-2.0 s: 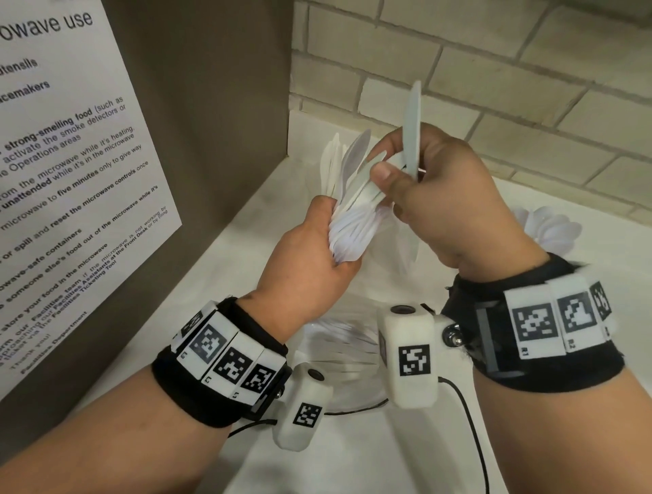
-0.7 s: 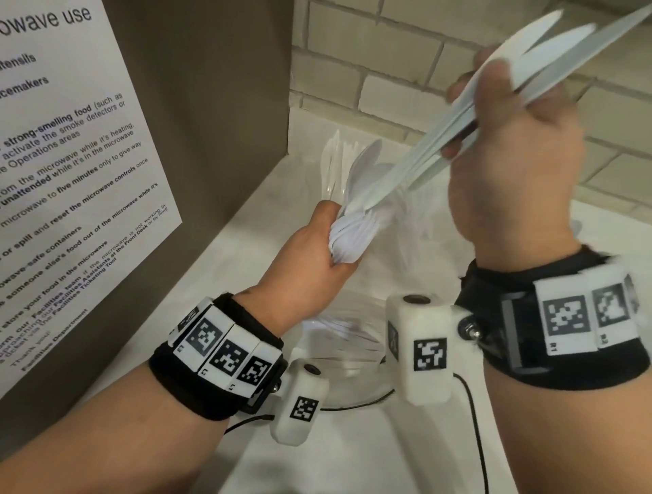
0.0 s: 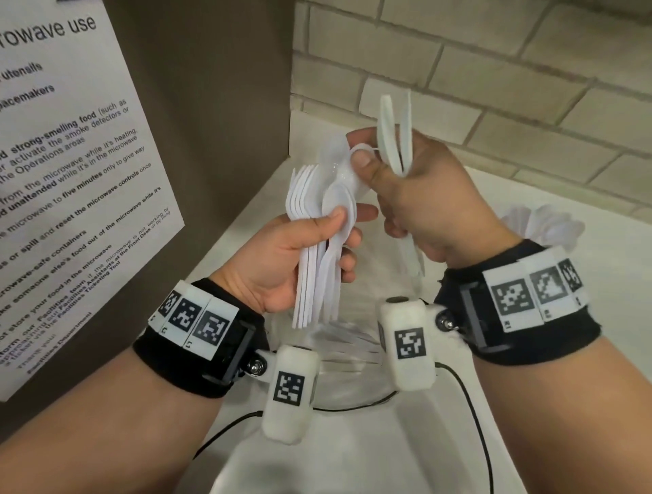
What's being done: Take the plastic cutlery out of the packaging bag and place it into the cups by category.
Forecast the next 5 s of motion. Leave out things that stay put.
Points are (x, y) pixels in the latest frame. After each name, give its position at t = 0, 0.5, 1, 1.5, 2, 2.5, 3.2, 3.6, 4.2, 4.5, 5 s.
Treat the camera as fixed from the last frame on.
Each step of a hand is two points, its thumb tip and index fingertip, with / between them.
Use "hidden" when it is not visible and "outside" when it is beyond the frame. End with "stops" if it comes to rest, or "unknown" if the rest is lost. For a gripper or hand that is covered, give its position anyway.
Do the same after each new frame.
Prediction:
bunch of white plastic cutlery: (323, 224) (280, 214) (291, 214) (308, 209) (320, 208) (328, 215) (330, 228) (326, 224) (338, 215) (355, 206) (334, 212)
few white plastic knives: (399, 173) (403, 90) hidden hidden hidden hidden hidden hidden hidden hidden hidden
bunch of white plastic forks: hidden hidden hidden hidden hidden (369, 220) (400, 206) (404, 223) (403, 222) (421, 198) (489, 166)
left hand: (353, 214)/(378, 217) (306, 198)/(315, 190) (319, 195)/(327, 197) (345, 210)/(352, 194) (372, 235)/(333, 191) (340, 206)/(347, 187) (339, 218)/(349, 212) (336, 224)/(340, 205) (350, 217)/(358, 198) (362, 231)/(362, 194) (351, 216)/(358, 206)
right hand: (359, 151)/(350, 141) (382, 97)/(387, 75) (357, 139)/(369, 108) (297, 193)/(325, 190) (307, 177)/(324, 171) (352, 174)/(349, 170) (410, 146)/(396, 147) (340, 206)/(369, 177) (363, 194)/(382, 177) (370, 168)/(399, 145) (465, 114)/(494, 113)

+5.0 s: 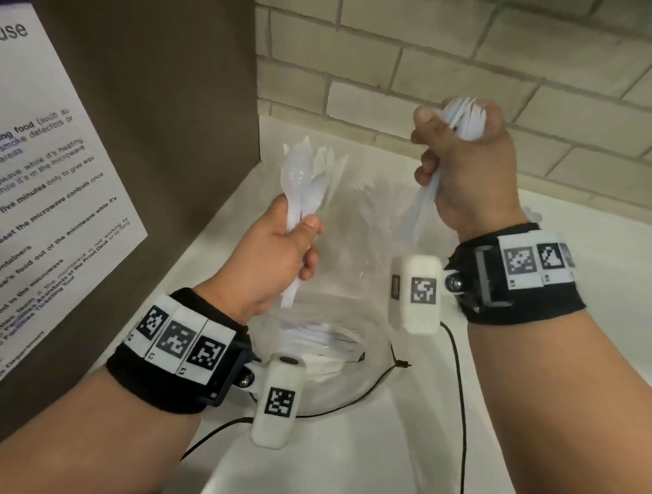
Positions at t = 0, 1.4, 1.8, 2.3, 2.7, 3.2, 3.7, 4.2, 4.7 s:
bunch of white plastic cutlery: (297, 214) (347, 225) (376, 249) (542, 188) (476, 233) hidden hidden hidden hidden
clear plastic zipper bag: (326, 354) (326, 354) (326, 354) (326, 354) (326, 354) (326, 354) (305, 343) (301, 337) (297, 324)
bunch of white plastic cutlery: (321, 346) (321, 346) (321, 346) (321, 346) (321, 346) (321, 346) (305, 334) (304, 324) (315, 323)
left hand: (314, 217)/(321, 207) (363, 232)/(372, 227) (404, 291)/(382, 294) (328, 336)/(340, 330) (326, 312)/(348, 313) (310, 311)/(332, 324) (257, 352)/(291, 308) (263, 344)/(300, 288) (274, 313)/(303, 274)
right hand: (416, 113)/(445, 112) (399, 157)/(395, 142) (370, 223)/(380, 184) (570, 173)/(577, 125) (501, 218)/(490, 200) (438, 241)/(414, 217) (322, 389)/(333, 310) (314, 357)/(327, 315) (322, 343)/(328, 321)

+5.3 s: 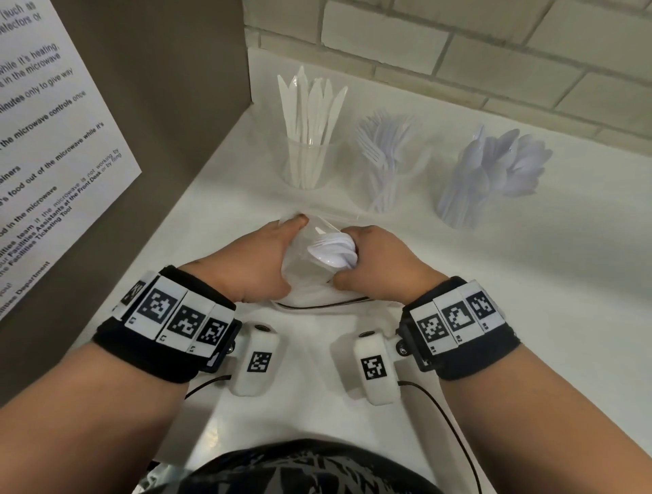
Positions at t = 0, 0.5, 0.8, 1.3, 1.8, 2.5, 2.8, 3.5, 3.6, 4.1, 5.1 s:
clear plastic zipper bag: (311, 267) (325, 266) (325, 276) (321, 283) (327, 284) stops
bunch of white plastic cutlery: (336, 252) (399, 199) (416, 188) (367, 226) (336, 207) (312, 185) (341, 154) (298, 143) (304, 148) (310, 149) (320, 160)
left hand: (289, 284)/(305, 211) (276, 298)/(300, 219) (272, 306)/(297, 236) (294, 286)/(309, 261) (387, 207)/(344, 77) (325, 133)/(306, 108) (346, 145)/(303, 78) (331, 174)/(330, 173) (333, 173)/(324, 175) (338, 176)/(302, 144) (344, 190)/(310, 154)
right hand: (332, 278)/(334, 259) (357, 200)/(368, 193) (369, 183)/(383, 176) (335, 243)/(347, 226) (303, 246)/(300, 226) (286, 252)/(307, 240) (310, 229)/(343, 234) (359, 128)/(381, 122) (351, 105)/(361, 86) (294, 110)/(335, 102) (318, 70)/(321, 90)

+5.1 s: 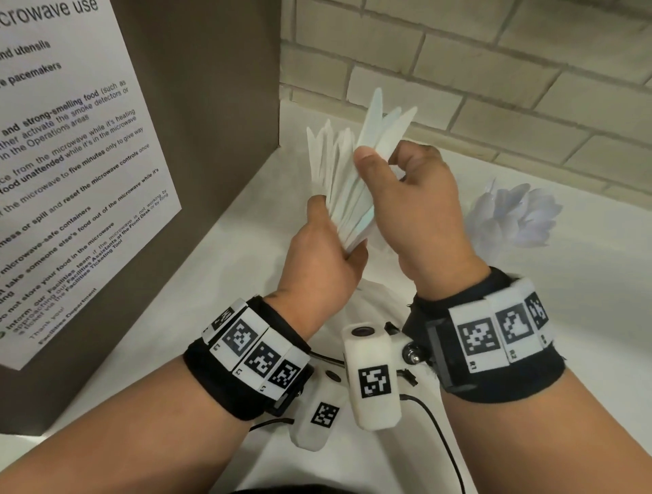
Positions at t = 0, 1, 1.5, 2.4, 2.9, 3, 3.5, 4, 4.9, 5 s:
bunch of white plastic cutlery: (344, 209) (345, 212) (357, 219) (353, 204) (356, 204) (353, 203) (355, 207) (354, 217) (341, 218) (340, 221)
bunch of white plastic knives: (375, 153) (389, 142) (402, 155) (389, 157) (386, 151) (387, 145) (412, 137) (479, 132) (456, 145) (455, 155)
left hand: (364, 236)/(334, 202) (361, 227)/(333, 197) (362, 245)/(342, 216) (355, 228)/(337, 198) (357, 229)/(339, 199) (357, 226)/(337, 193) (372, 235)/(345, 207) (367, 240)/(351, 223) (368, 210)/(359, 215) (367, 215)/(359, 219)
right hand: (350, 139)/(350, 152) (354, 163)/(353, 155) (390, 117)/(428, 57) (354, 199)/(370, 166) (377, 156)/(383, 163) (368, 151)/(369, 151) (392, 136)/(387, 155) (484, 105)/(463, 113) (421, 141)/(434, 140) (416, 148)/(429, 150)

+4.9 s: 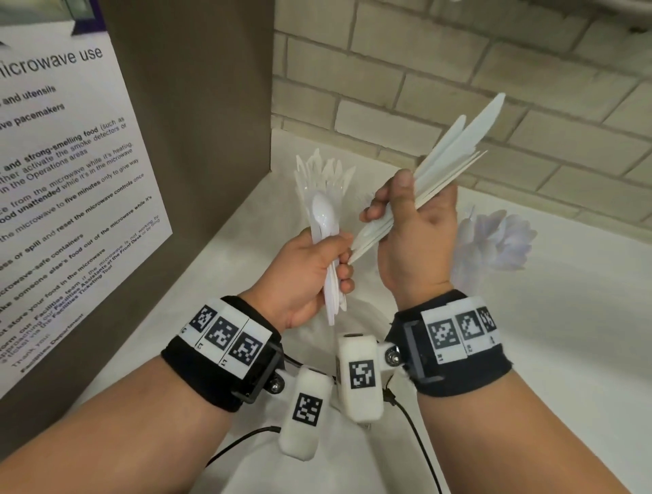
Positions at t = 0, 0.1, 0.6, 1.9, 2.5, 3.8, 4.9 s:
bunch of white plastic cutlery: (328, 244) (327, 247) (333, 256) (335, 263) (344, 272) (335, 270) (332, 268)
bunch of white plastic knives: (433, 178) (433, 187) (412, 197) (467, 155) (421, 183) (497, 173) (402, 223)
left hand: (354, 237)/(345, 241) (353, 241)/(345, 245) (362, 264)/(356, 267) (357, 272)/(355, 289) (375, 295)/(380, 298) (361, 286)/(376, 288) (352, 256)/(378, 267)
right hand: (402, 174)/(413, 174) (397, 180)/(409, 183) (371, 192)/(370, 181) (436, 138)/(435, 147) (379, 200)/(377, 205) (482, 143)/(470, 152) (355, 220)/(364, 216)

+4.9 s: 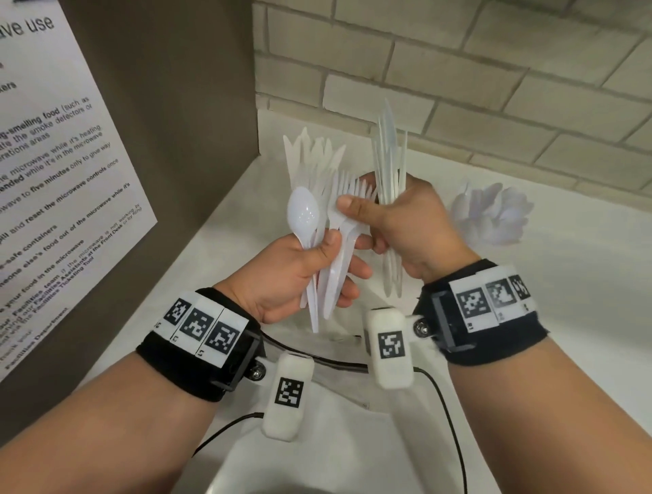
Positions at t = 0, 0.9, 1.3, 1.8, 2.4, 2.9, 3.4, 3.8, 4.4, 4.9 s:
bunch of white plastic cutlery: (321, 250) (248, 203) (256, 206) (321, 215) (334, 249) (322, 252) (306, 250) (303, 230) (315, 236) (366, 223)
bunch of white plastic knives: (391, 199) (328, 134) (309, 165) hidden hidden hidden hidden hidden hidden hidden
bunch of white plastic forks: hidden hidden hidden (347, 211) (367, 245) (374, 240) (389, 228) (463, 151) (384, 198) hidden
left hand: (341, 236)/(369, 246) (269, 193)/(282, 195) (277, 196)/(290, 199) (347, 213)/(365, 217) (377, 256)/(395, 271) (372, 251)/(390, 268) (356, 234)/(376, 265) (341, 224)/(349, 245) (350, 236)/(348, 243) (365, 234)/(368, 237)
right hand: (343, 199)/(353, 194) (310, 116)/(313, 121) (339, 86)/(328, 97) (348, 172)/(339, 187) (367, 204)/(350, 190) (379, 207)/(365, 175) (401, 206)/(397, 163) (468, 140)/(481, 93) (397, 180)/(387, 171) (402, 194)/(392, 173)

